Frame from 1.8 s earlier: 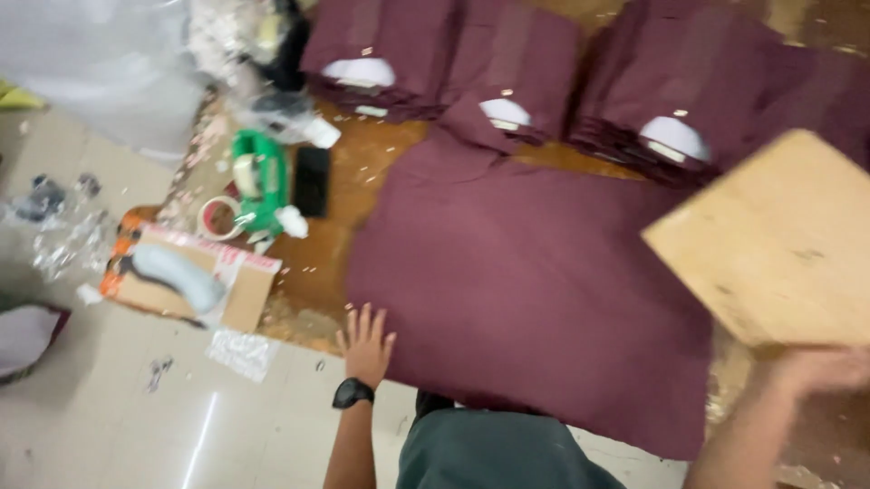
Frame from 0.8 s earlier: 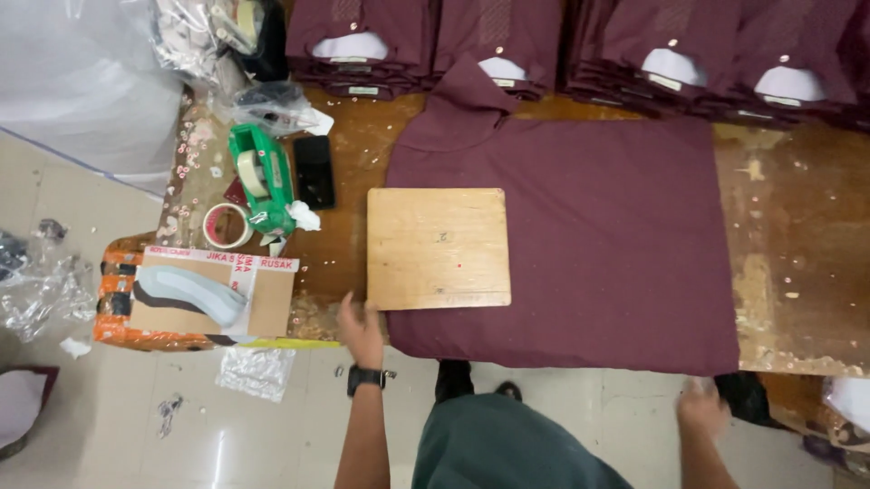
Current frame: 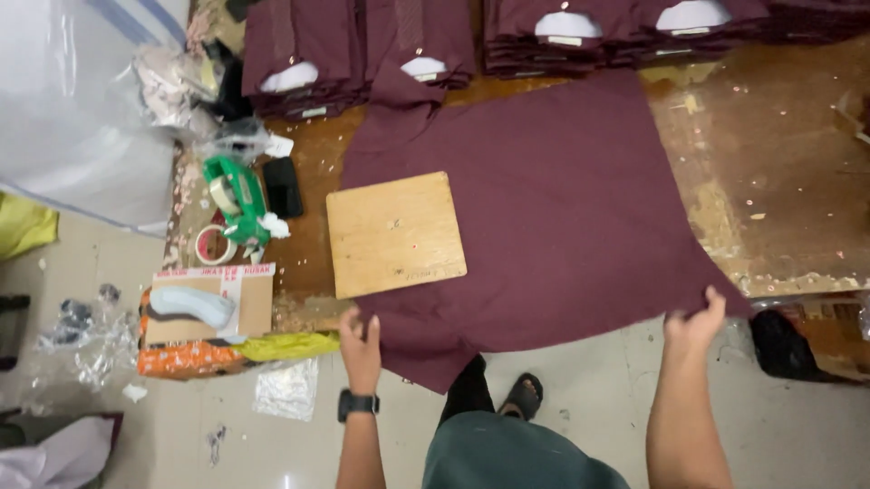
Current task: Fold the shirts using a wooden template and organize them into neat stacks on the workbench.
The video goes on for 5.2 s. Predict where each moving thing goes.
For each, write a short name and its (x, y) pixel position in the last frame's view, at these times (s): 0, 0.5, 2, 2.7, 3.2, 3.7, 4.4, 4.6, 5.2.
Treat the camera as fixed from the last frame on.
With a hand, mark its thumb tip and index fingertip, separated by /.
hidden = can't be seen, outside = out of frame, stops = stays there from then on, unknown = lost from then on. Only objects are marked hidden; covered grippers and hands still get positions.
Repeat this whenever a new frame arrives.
maroon shirt: (530, 224) (501, 183) (495, 152) (497, 193) (501, 207) (509, 205) (491, 215) (469, 211) (454, 221)
left hand: (374, 318)/(359, 309) (400, 235)/(387, 220) (391, 150)/(385, 140) (370, 209)/(367, 210) (444, 201)/(438, 184) (508, 193)/(497, 175) (653, 231)/(648, 220) (577, 243)/(568, 243) (566, 260)/(539, 234)
right hand: (704, 284)/(707, 278) (541, 245)/(547, 228) (651, 132)/(651, 123) (658, 167)/(657, 154) (568, 197)/(570, 174) (623, 167)/(629, 149) (614, 148)/(610, 136) (555, 155)/(547, 145) (562, 203)/(560, 202)

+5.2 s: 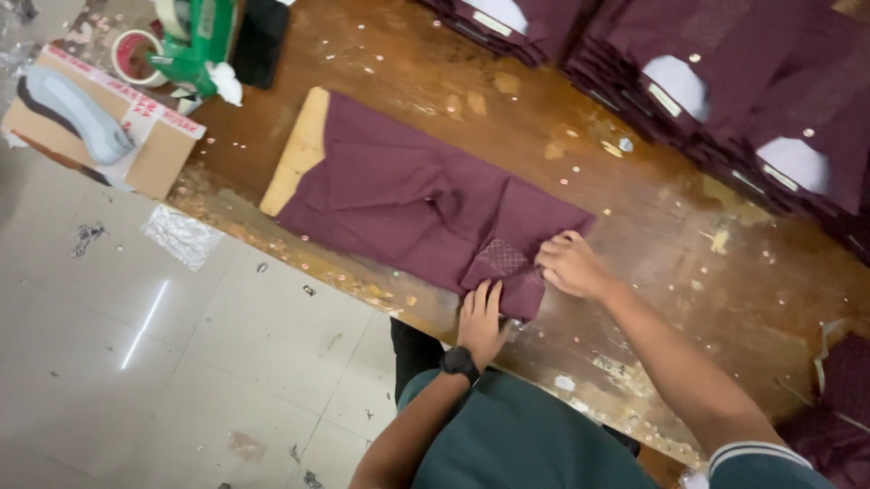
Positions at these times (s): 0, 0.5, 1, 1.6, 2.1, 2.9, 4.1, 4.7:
square wooden folding board: (299, 152) (299, 152) (292, 141) (403, 217) (429, 255) (439, 255) (574, 205) (574, 205)
maroon shirt: (428, 211) (354, 171) (340, 177) (334, 159) (370, 186) (385, 181) (388, 202) (769, 31)
left hand: (506, 323)/(499, 283) (304, 208)/(299, 219) (270, 205)/(274, 215) (303, 257)/(304, 244) (347, 261)/(342, 257) (344, 245)/(341, 247) (328, 226)/(338, 225) (645, 14)/(649, 14)
right hand: (540, 269)/(540, 266) (292, 155)/(292, 148) (353, 115)/(367, 101) (434, 135)/(416, 122) (456, 184)/(457, 169) (440, 259)/(439, 265) (438, 228)/(436, 222) (767, 97)/(811, 67)

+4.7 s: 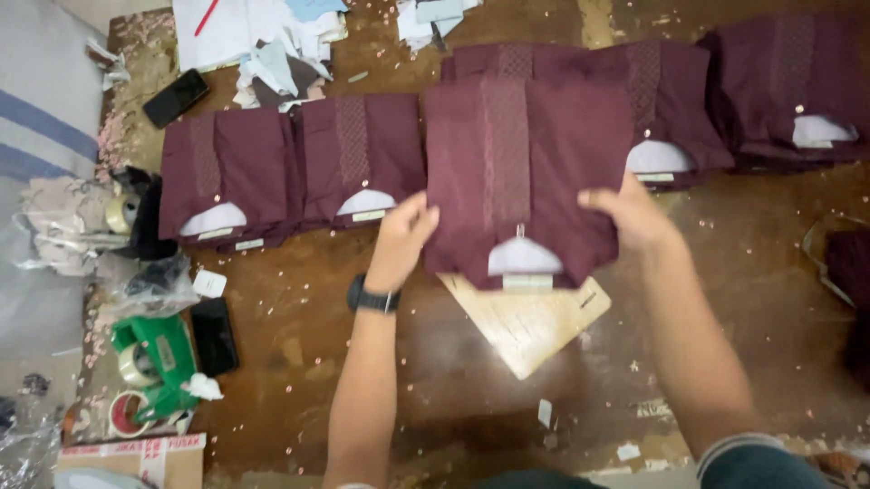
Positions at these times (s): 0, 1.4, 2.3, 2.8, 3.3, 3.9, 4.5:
maroon shirt: (523, 177) (502, 107) stops
left hand: (438, 210)/(444, 201) outside outside outside outside outside outside
right hand: (565, 199)/(581, 152) outside outside outside outside outside (749, 443)/(740, 422)

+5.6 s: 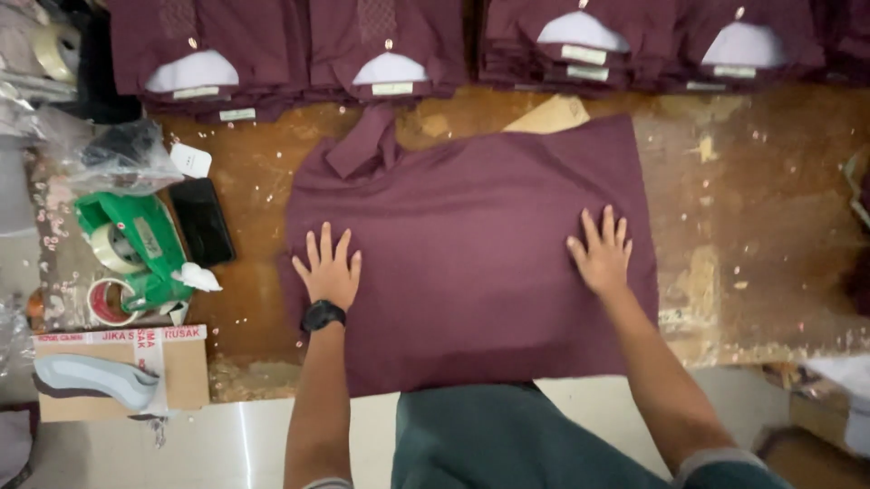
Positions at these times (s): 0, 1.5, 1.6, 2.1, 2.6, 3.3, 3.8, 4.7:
square wooden folding board: (551, 117) (684, 198) (556, 225) (345, 314) (351, 304) (291, 309) stops
maroon shirt: (469, 258) (459, 307) (459, 307) (459, 307) (459, 307) (484, 319) (493, 307) (484, 260)
left hand: (358, 259)/(347, 236) (360, 352)/(356, 341) (344, 372)/(338, 358) (272, 367)/(258, 351) (273, 361)/(261, 342) (374, 438)/(371, 424) (328, 373)/(291, 339) (427, 328)/(419, 297)
right hand: (568, 247)/(581, 218) (801, 217)/(801, 218) (646, 205)/(656, 198) (351, 298)/(349, 262) (596, 403)/(614, 401) (590, 398)/(560, 370) (676, 325)/(670, 323) (614, 291)/(632, 277)

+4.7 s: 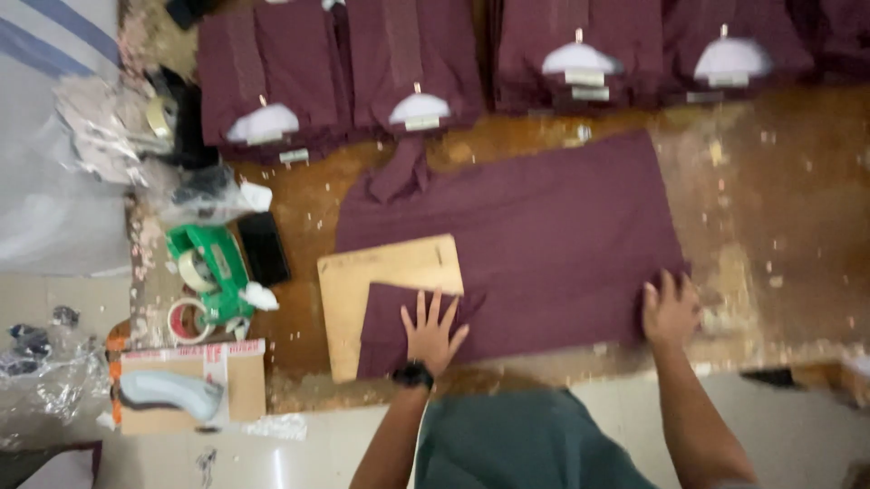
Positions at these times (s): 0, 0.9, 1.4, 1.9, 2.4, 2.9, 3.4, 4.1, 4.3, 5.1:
maroon shirt: (517, 258) (522, 268) (506, 301) (515, 311) (532, 298) (534, 297) (513, 294) (491, 296) (475, 300) (387, 331)
left hand: (466, 326)/(458, 298) (371, 278)/(362, 275) (376, 308)/(367, 297) (448, 319)/(436, 295) (555, 311)/(551, 281) (684, 325)/(666, 292) (637, 300)/(627, 290) (643, 354)/(606, 316) (607, 338)/(591, 318) (363, 376)/(377, 383)
right hand: (648, 288)/(665, 275) (654, 238)/(656, 225) (472, 283)/(473, 262) (466, 297)/(463, 280) (737, 264)/(752, 255) (668, 241)/(659, 221) (610, 237)/(604, 215) (628, 286)/(605, 280) (602, 287)/(596, 284) (335, 321)/(329, 305)

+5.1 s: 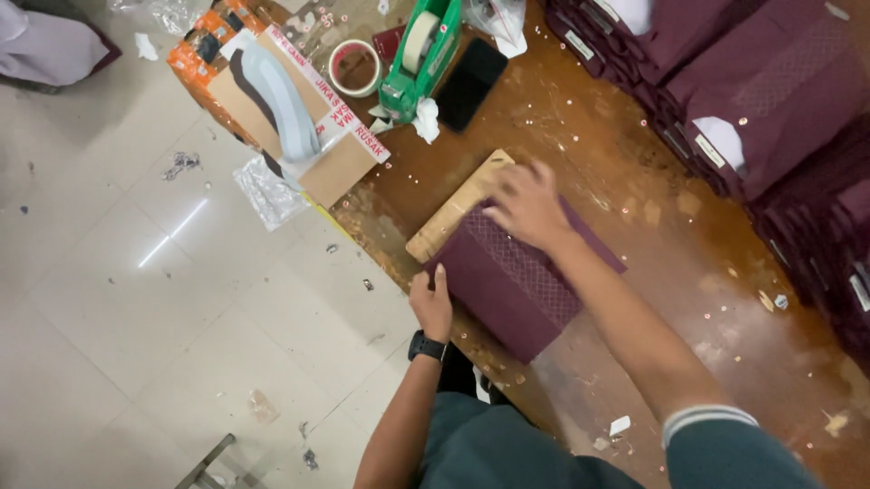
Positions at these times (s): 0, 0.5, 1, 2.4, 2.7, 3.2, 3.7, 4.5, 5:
square wooden folding board: (455, 206) (455, 206) (455, 206) (557, 278) (582, 370) (575, 357) (585, 339) (747, 416) (750, 413)
maroon shirt: (523, 272) (533, 264) (531, 264) (565, 251) (566, 291) (563, 285) (567, 283) (567, 286) (570, 300)
left hand: (435, 269)/(437, 285) (463, 238)/(444, 226) (464, 231)/(460, 230) (472, 320)/(454, 312) (504, 370)/(515, 362) (514, 344)/(509, 333) (517, 346)/(512, 339) (509, 341)/(504, 337) (505, 341)/(500, 336)
right hand: (483, 212)/(490, 193) (482, 218)/(493, 208) (477, 215)/(476, 205) (644, 257)/(647, 234) (664, 333)/(646, 324) (640, 330)/(646, 302) (592, 354)/(588, 347) (687, 388)/(710, 383) (615, 332)/(619, 323)

